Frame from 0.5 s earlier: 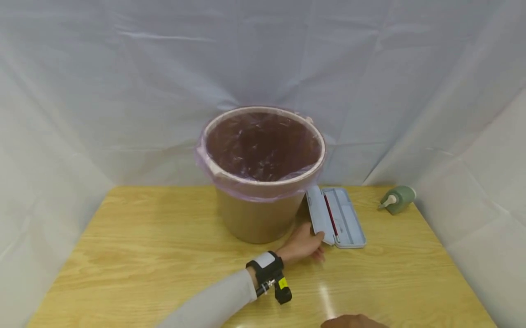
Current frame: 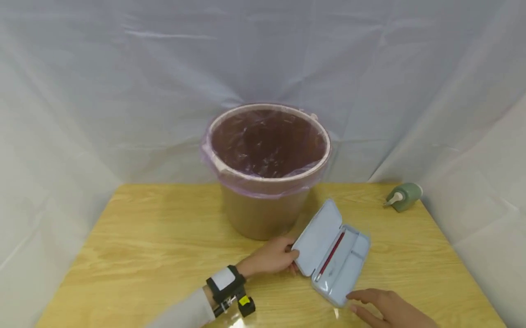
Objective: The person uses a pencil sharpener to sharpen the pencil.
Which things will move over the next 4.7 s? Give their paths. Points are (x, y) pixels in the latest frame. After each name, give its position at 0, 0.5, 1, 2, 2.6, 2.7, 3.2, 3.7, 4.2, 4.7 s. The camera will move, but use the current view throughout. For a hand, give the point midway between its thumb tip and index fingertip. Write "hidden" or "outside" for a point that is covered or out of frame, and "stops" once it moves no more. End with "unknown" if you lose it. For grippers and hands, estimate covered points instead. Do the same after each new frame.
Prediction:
light blue pencil case: (331, 252) (268, 289) (255, 288) (256, 283) stops
red pencil: (330, 255) (268, 295) (258, 290) stops
green hand-crank pencil sharpener: (405, 196) (405, 196) (405, 196) (397, 193) (399, 194) (399, 195) (390, 207) (371, 239) (343, 282) (327, 308)
left hand: (292, 252) (229, 250) (218, 243) (220, 278) (226, 288) (226, 289) (230, 293) (235, 297) stops
right hand: (337, 301) (308, 291) (311, 252) (388, 181) (391, 184) (388, 184) (378, 198) (357, 233) (329, 279) (314, 304)

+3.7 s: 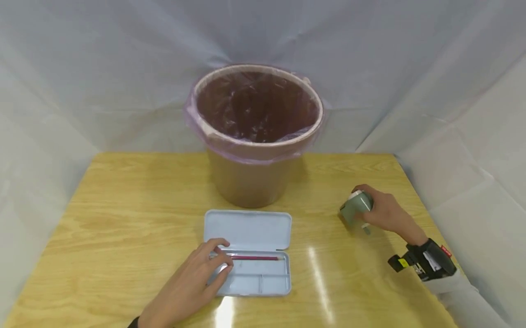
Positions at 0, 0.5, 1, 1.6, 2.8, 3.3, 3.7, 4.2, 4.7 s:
light blue pencil case: (247, 252) (247, 252) (247, 252) (247, 252) (234, 246) (230, 244) (232, 240) stops
red pencil: (249, 258) (249, 258) (249, 258) (249, 258) (237, 253) (236, 250) (239, 247) (239, 246) (247, 253)
green hand-crank pencil sharpener: (356, 208) (329, 248) (312, 271) (309, 269) (296, 265) stops
left hand: (225, 265) (227, 269) (227, 268) (222, 265) (230, 252) (227, 250) (231, 247) (232, 245) (237, 253)
right hand: (343, 203) (315, 245) (301, 268) (294, 271) (283, 267) (281, 263) stops

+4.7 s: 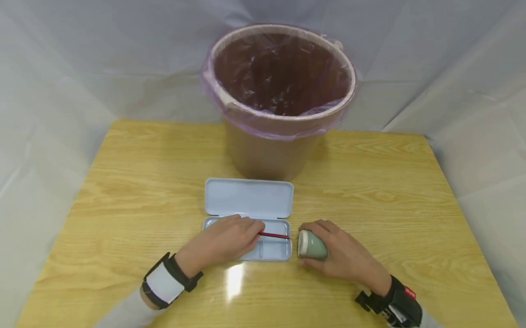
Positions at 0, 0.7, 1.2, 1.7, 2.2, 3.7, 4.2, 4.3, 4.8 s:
red pencil: (261, 233) (264, 235) (277, 239) (283, 242) (287, 244) hidden hidden hidden hidden
left hand: (251, 231) (256, 235) (268, 241) (268, 247) (274, 249) (280, 250) (283, 250) stops

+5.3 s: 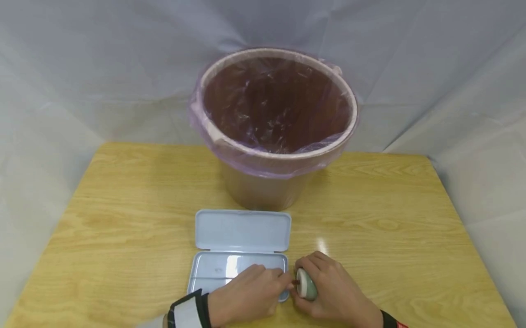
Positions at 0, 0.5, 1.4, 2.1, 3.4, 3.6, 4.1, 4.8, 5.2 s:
red pencil: (292, 282) (293, 281) (271, 281) stops
green hand-crank pencil sharpener: (307, 285) (307, 283) (336, 290) (330, 287) stops
left hand: (275, 286) (280, 286) (328, 276) (325, 284) (323, 281) (324, 281) (324, 282) (325, 278) (326, 277)
right hand: (286, 278) (286, 278) (326, 282) (333, 304) (337, 300) (337, 297) (339, 293) (337, 274) (338, 272)

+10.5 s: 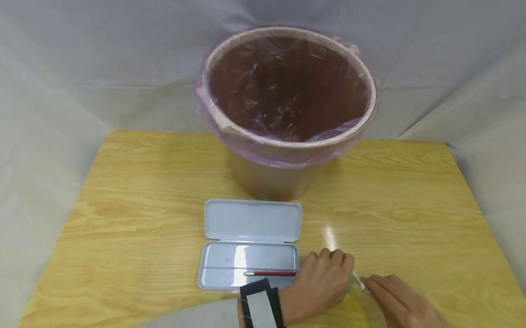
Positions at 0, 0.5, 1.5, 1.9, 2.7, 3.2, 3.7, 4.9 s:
right hand: (354, 289) (357, 278) (342, 250) (343, 251) (341, 268) (343, 282) (343, 289) (356, 290)

